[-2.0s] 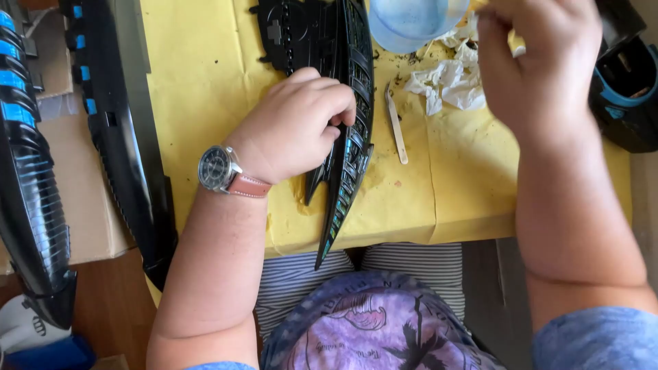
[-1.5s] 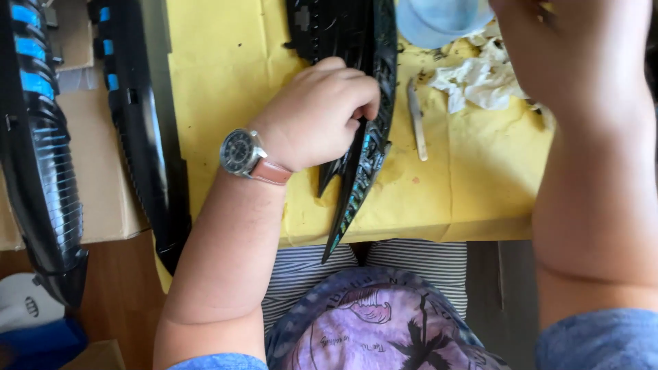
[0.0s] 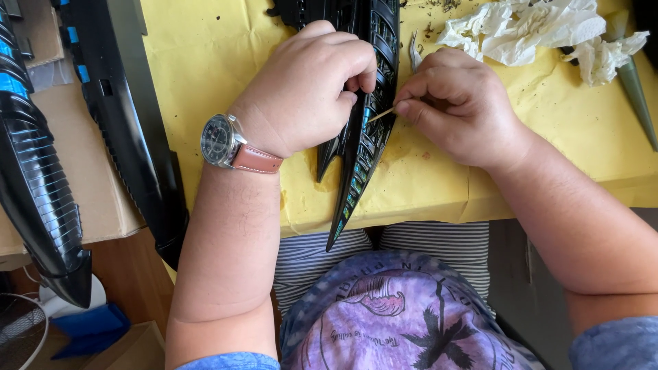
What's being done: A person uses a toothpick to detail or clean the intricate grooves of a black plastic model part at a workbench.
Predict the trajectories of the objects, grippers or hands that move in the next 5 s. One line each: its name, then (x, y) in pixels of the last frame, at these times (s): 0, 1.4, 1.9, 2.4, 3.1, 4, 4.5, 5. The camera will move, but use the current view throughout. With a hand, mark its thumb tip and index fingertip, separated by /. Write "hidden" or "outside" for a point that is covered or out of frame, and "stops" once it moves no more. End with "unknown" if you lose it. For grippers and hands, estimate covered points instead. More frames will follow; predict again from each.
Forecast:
wooden toothpick: (383, 114) (383, 109) (383, 117) (383, 113) (372, 144) (374, 136) stops
right hand: (397, 101)/(401, 106) (398, 99)/(402, 104) (397, 98)/(404, 103) (398, 98)/(403, 103) (382, 177)/(370, 162) (389, 162)/(373, 150) stops

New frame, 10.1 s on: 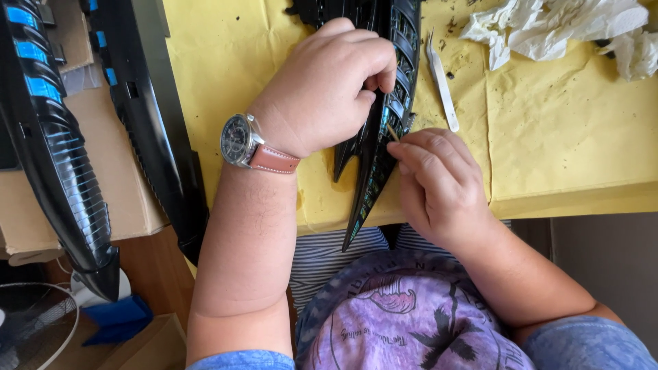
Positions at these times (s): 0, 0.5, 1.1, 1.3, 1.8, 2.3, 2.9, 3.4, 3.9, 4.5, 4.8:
wooden toothpick: (393, 134) (394, 134) (395, 141) (397, 130) (418, 97) (418, 107) (419, 112) (478, 84) (440, 140) (431, 152) (428, 158)
right hand: (410, 159)/(394, 147) (410, 158)/(394, 149) (425, 150)/(403, 148) (428, 135)/(410, 130) (417, 84)/(414, 107) (414, 99)/(408, 113) (412, 114)/(401, 118) (460, 91)/(442, 99) (444, 138)/(429, 136) (430, 150)/(417, 155) (433, 149)/(420, 149)

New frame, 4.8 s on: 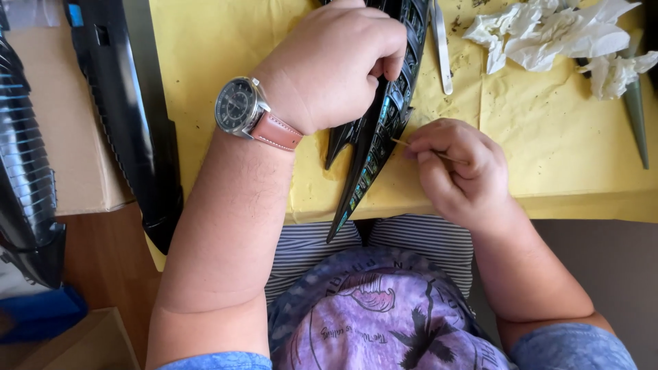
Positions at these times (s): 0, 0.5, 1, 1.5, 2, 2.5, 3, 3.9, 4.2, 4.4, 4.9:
wooden toothpick: (427, 151) (435, 110) (434, 111) (437, 104) (437, 110) (437, 105) (412, 124) (411, 123) (411, 135) (410, 125) (405, 139)
right hand: (432, 143)/(420, 142) (429, 108)/(422, 125) (430, 101)/(427, 111) (428, 102)/(426, 111) (429, 103)/(427, 114) (430, 99)/(428, 111) (427, 133)/(427, 136) (430, 131)/(425, 138) (430, 134)/(426, 141) (428, 134)/(426, 141) (427, 140)/(423, 145)

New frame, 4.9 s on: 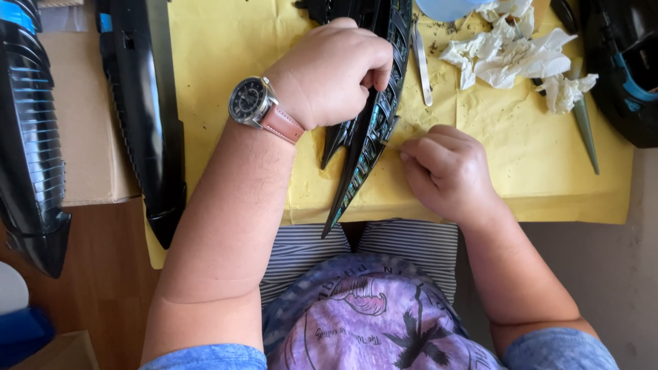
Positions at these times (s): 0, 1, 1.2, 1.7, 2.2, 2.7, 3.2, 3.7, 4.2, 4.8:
wooden toothpick: (392, 146) (385, 162) (385, 164) (384, 157) (383, 163) (384, 158) (383, 159) (381, 149) (377, 154) (379, 145)
right hand: (411, 147)/(408, 151) (402, 161)/(405, 168) (404, 162)/(404, 171) (402, 163)/(402, 173) (404, 165)/(403, 174) (404, 164)/(402, 172) (401, 160)/(400, 168) (398, 156)/(397, 159) stops

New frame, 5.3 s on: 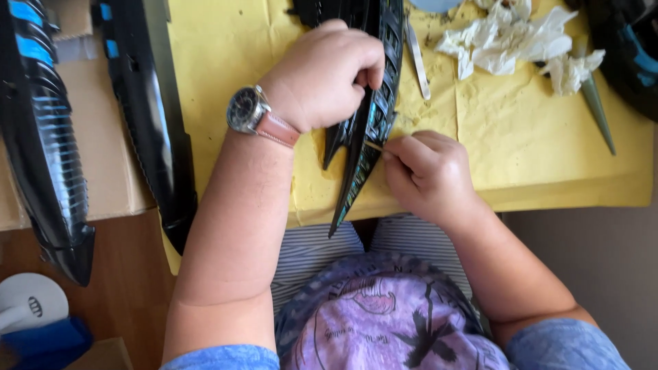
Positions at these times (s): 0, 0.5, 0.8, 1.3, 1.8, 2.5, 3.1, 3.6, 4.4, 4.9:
wooden toothpick: (375, 147) (375, 144) (377, 147) (375, 144) (374, 141) (378, 146) (375, 138) (373, 143) (376, 139) (441, 110)
right hand: (395, 150)/(393, 156) (398, 152)/(386, 149) (397, 149)/(387, 149) (397, 147)/(386, 145) (396, 149)/(384, 146) (397, 148)/(385, 145) (398, 148)/(385, 144) (394, 148)/(384, 145) (398, 148)/(384, 142) (440, 133)/(445, 119)

